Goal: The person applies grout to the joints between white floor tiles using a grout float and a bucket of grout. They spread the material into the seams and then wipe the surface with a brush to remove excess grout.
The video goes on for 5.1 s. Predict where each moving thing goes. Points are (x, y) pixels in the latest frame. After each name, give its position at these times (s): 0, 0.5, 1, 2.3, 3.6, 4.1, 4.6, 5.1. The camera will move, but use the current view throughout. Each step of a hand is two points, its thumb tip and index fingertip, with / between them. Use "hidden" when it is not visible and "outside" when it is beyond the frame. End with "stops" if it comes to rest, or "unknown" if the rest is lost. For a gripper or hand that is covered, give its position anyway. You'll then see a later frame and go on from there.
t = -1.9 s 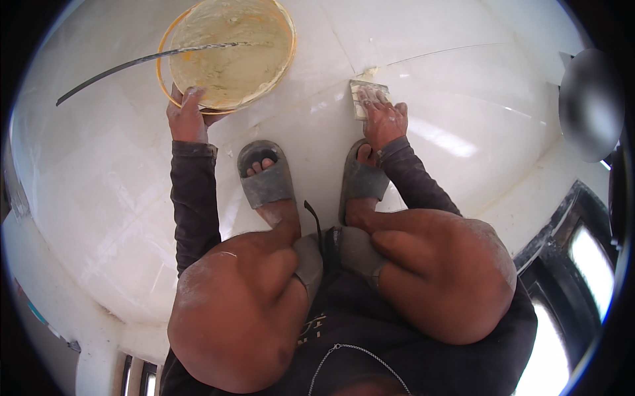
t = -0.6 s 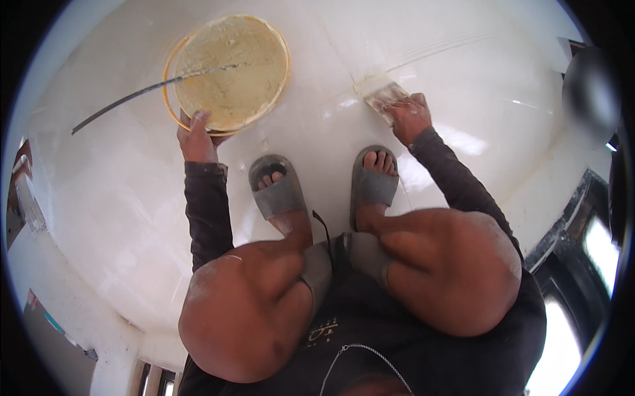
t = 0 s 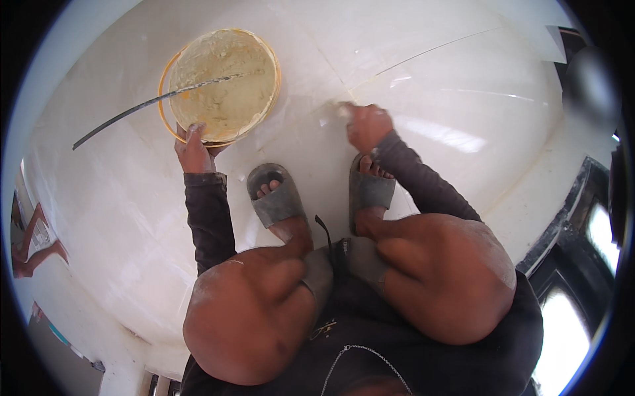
yellow grout bucket with mixing rod: (224, 86) (225, 88) (223, 91) (220, 94) (188, 123) stops
grout float: (346, 111) (362, 98) (344, 80) (340, 64) (354, 124) (369, 128) (374, 126) (352, 101)
right hand: (354, 123)/(347, 108) (362, 114)/(364, 103) (335, 89)/(336, 71) (318, 75)/(319, 72) (364, 145)/(355, 133) (374, 169)/(369, 160) (376, 138)/(381, 126) (368, 117)/(351, 101)

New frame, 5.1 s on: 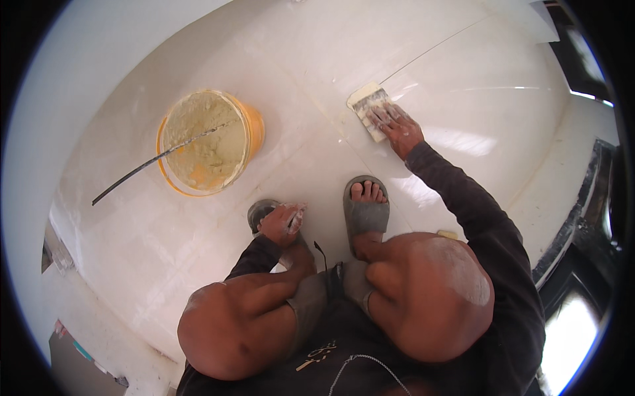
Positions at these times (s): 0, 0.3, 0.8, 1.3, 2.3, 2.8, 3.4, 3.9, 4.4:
grout float: (372, 111) (361, 105) (396, 102) (415, 84) (389, 85) (352, 136) (368, 99) (365, 149) (336, 152)
left hand: (297, 215)/(300, 207) (295, 212)/(297, 201) (295, 211)/(296, 202) (294, 217)/(294, 207) (296, 213)/(297, 206) (298, 212)/(296, 205) (299, 212)/(300, 204) (299, 216)/(301, 205) (298, 237)/(304, 229)
right hand: (390, 126)/(371, 111) (377, 116)/(360, 107) (412, 108)/(391, 96) (433, 95)/(411, 77) (394, 97)/(395, 85) (366, 148)/(347, 133) (380, 113)/(373, 102) (372, 162)/(374, 140) (340, 171)/(337, 152)

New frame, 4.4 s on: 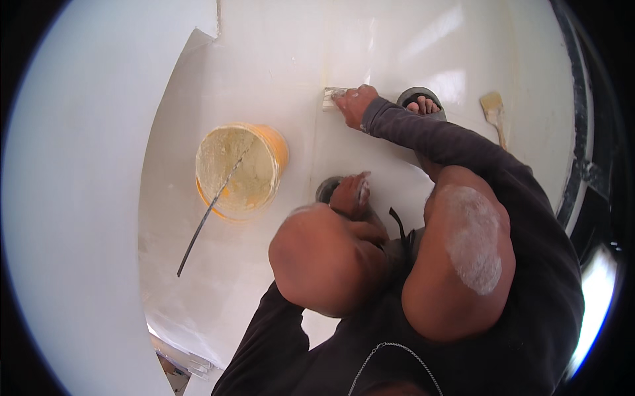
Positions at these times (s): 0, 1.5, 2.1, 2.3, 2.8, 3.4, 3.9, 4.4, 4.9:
grout float: (334, 99) (361, 100) (396, 120) (398, 110) (346, 88) (351, 114) (342, 127) (352, 126) (222, 77)
paintbrush with orange-tipped handle: (494, 114) (494, 114) (494, 114) (494, 114) (494, 114) (494, 114) (498, 109) (509, 67) outside
left hand: (365, 192)/(366, 182) (362, 185)/(362, 174) (360, 187)/(360, 175) (360, 187)/(360, 175) (361, 184)/(361, 173) (341, 129)/(343, 121) (333, 141)/(331, 130) (339, 146)/(334, 133) (207, 108)/(194, 95)
right hand: (350, 110)/(336, 99) (366, 112)/(355, 95) (396, 138)/(389, 113) (411, 125)/(404, 108) (358, 108)/(354, 104) (361, 118)/(357, 106) (503, 131)/(508, 128) (513, 57)/(524, 68) outside

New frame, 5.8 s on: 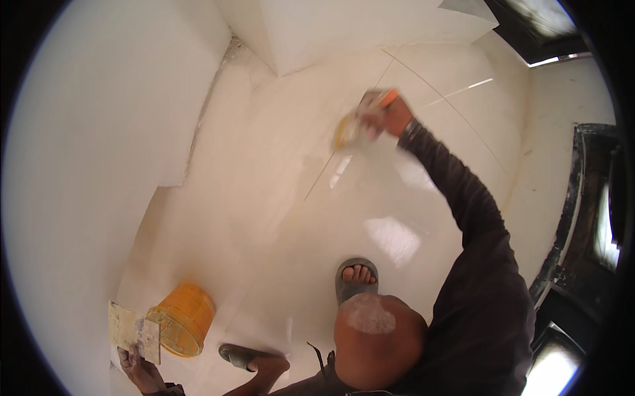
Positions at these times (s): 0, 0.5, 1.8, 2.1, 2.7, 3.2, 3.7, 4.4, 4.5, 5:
grout float: (134, 333) (132, 333) (114, 320) (120, 318) (123, 320) (118, 317) (127, 321) (204, 264) (239, 255) (275, 242)
paintbrush with orange-tipped handle: (359, 121) (404, 47) (489, 126) (514, 171) (507, 194) (513, 162) (518, 124) (409, 207) (438, 200) (452, 275)
left hand: (132, 350)/(123, 336) (132, 352)/(122, 339) (110, 337)/(107, 324) (118, 337)/(109, 320) (124, 338)/(116, 323) (117, 337)/(106, 321) (125, 341)/(123, 344) (192, 289)/(191, 286) (226, 273)/(224, 274) (272, 258)/(272, 244)
right hand: (370, 95)/(375, 93) (403, 44)/(403, 44) (508, 135)/(502, 139) (508, 165)/(507, 163) (514, 167)/(520, 171) (518, 155)/(525, 159) (519, 126)/(518, 127) (428, 199)/(423, 194) (453, 201)/(447, 195) (333, 246)/(311, 226)

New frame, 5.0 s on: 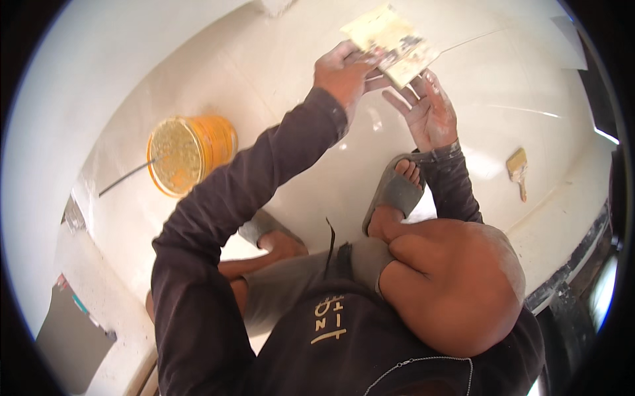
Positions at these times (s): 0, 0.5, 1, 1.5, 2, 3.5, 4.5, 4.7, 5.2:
grout float: (390, 46) (491, 154) (363, 247) (371, 246) (363, 256) (326, 199) (308, 192) (332, 207) (346, 232)
left hand: (382, 55)/(381, 51) (378, 66)/(388, 45) (307, 142)/(328, 127) (245, 185)/(251, 180) (295, 185)/(301, 182) (252, 209)/(265, 207) (205, 271)/(221, 264) (203, 277)/(217, 269) (207, 283)/(221, 278)
right hand: (433, 82)/(413, 67) (510, 157)/(509, 133) (375, 257)/(388, 248) (361, 249)/(370, 245) (360, 273)/(365, 267) (317, 211)/(322, 197) (307, 199)/(310, 192) (323, 215)/(328, 205) (343, 246)/(351, 235)

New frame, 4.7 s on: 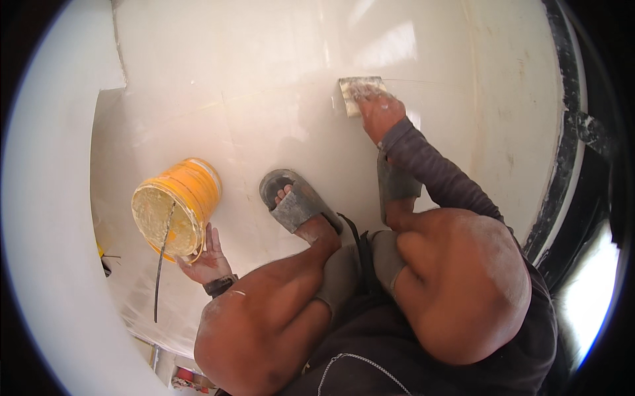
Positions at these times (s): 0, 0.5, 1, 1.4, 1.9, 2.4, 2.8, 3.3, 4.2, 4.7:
yellow grout bucket with mixing rod: (176, 209) (175, 209) (176, 207) (176, 208) (180, 180) (243, 103) (249, 94) (188, 135) (250, 97) (281, 89)
grout float: (361, 94) (403, 102) (372, 114) (383, 108) (355, 84) (353, 100) (342, 99) (321, 98) (303, 25) (327, 77)
left hand: (324, 313)/(329, 281) (337, 314)/(346, 286) (345, 316)/(358, 289) (339, 322)/(352, 300) (221, 255)/(200, 226) (226, 171)/(205, 143) (230, 166)/(214, 139) (194, 194)/(174, 176) (220, 169)/(188, 145) (252, 156)/(220, 132)
right hand: (365, 108)/(356, 97) (418, 116)/(409, 99) (385, 112)/(377, 104) (395, 104)/(383, 92) (365, 102)/(357, 97) (365, 111)/(348, 88) (369, 116)/(347, 94) (325, 112)/(316, 102) (320, 48)/(320, 27) (334, 86)/(337, 74)

